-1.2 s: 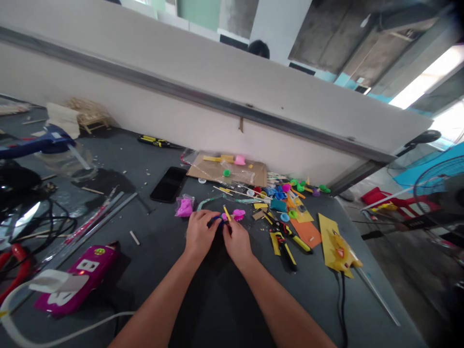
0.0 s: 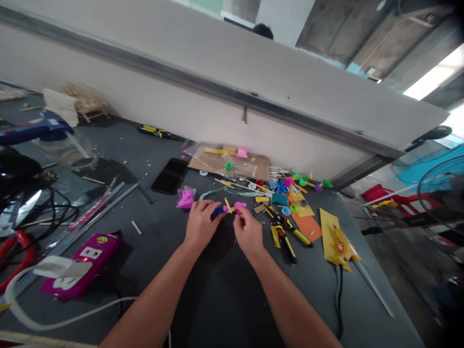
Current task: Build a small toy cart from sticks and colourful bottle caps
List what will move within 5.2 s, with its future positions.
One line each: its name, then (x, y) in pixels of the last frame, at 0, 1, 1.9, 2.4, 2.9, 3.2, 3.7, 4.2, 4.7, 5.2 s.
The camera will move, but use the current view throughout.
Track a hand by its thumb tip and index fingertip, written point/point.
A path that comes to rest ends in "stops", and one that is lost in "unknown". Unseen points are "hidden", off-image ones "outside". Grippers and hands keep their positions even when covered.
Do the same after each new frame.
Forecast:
left hand: (222, 213)/(221, 203) (209, 210)/(212, 195) (222, 209)/(222, 206) (233, 219)/(233, 215) stops
right hand: (239, 216)/(236, 206) (240, 213)/(240, 207) (227, 217)/(228, 210) (237, 211)/(237, 206) unknown

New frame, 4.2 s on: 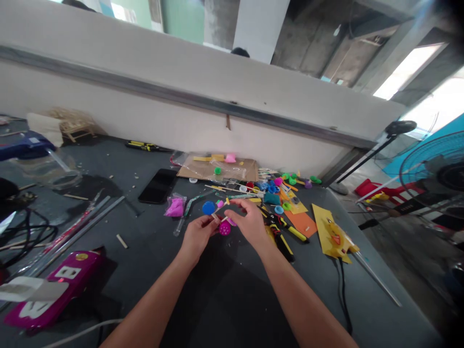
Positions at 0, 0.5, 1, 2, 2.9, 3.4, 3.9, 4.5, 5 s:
stick and bottle-cap toy cart: (220, 216) (220, 215) (220, 216) (216, 213) (219, 205) (218, 204) (221, 201) (216, 206) (223, 199)
left hand: (223, 219)/(223, 218) (223, 219)/(223, 218) (222, 219)/(221, 217) (218, 217)/(217, 216) (217, 219)/(219, 211) (224, 223)/(226, 224) (207, 218)/(203, 225) (215, 215)/(214, 211) (204, 210)/(206, 220)
right hand: (228, 210)/(231, 203) (241, 202)/(238, 204) (251, 198)/(247, 196) (271, 194)/(265, 197) (223, 217)/(223, 211) (224, 217)/(224, 212) (226, 216)/(226, 208) (222, 220)/(221, 209) (227, 214)/(227, 206)

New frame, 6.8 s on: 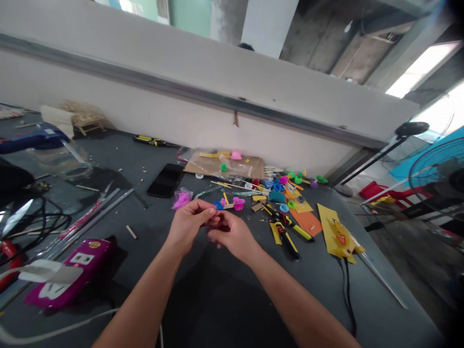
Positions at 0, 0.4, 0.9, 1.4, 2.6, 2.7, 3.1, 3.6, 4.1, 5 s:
left hand: (215, 209)/(212, 209) (198, 205)/(197, 214) (214, 221)/(214, 198) (215, 222)/(219, 203) (197, 198)/(207, 197) (199, 198)/(210, 197) (213, 203)/(220, 202) (186, 197)/(188, 195) (196, 201)/(199, 198) (208, 215)/(208, 205)
right hand: (209, 231)/(207, 217) (247, 204)/(248, 218) (224, 224)/(225, 207) (225, 225)/(224, 203) (201, 237)/(203, 227) (207, 230)/(209, 230) (220, 217)/(220, 222) (251, 201)/(254, 215) (220, 307)/(219, 253) (235, 206)/(237, 198)

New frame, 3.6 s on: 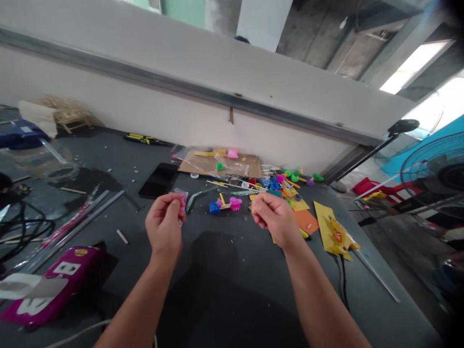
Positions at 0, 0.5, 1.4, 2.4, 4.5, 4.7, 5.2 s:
long clear plastic wrapper with green print: (204, 191) (204, 191) (204, 191) (204, 191) (204, 191) (201, 192) (195, 220)
left hand: (179, 200)/(182, 198) (190, 204)/(193, 201) (204, 217)/(203, 206) (213, 219)/(220, 213) unknown
right hand: (248, 203)/(251, 217) (217, 313)/(215, 256) (231, 207)/(234, 198) (228, 253)/(231, 220) (173, 256)/(173, 222) (182, 232)/(177, 225) (214, 251)/(204, 250)

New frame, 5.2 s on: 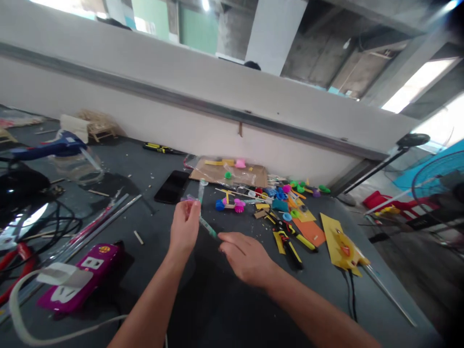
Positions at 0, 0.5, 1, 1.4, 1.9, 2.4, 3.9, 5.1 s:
long clear plastic wrapper with green print: (207, 225) (246, 233) (246, 232) (240, 233) (235, 225) (235, 185) (228, 181) (228, 181)
left hand: (196, 203)/(196, 205) (243, 235)/(241, 244) (243, 239)/(242, 252) (237, 229)/(230, 244) (232, 221)/(230, 232) (228, 226)/(231, 232) (211, 210)/(215, 202) (211, 210)/(216, 201)
right hand: (224, 256)/(214, 254) (249, 237)/(246, 240) (247, 237)/(245, 227) (254, 230)/(250, 229) (250, 224)/(239, 220) (256, 195)/(258, 180) (235, 216)/(236, 208) (235, 216)/(236, 207)

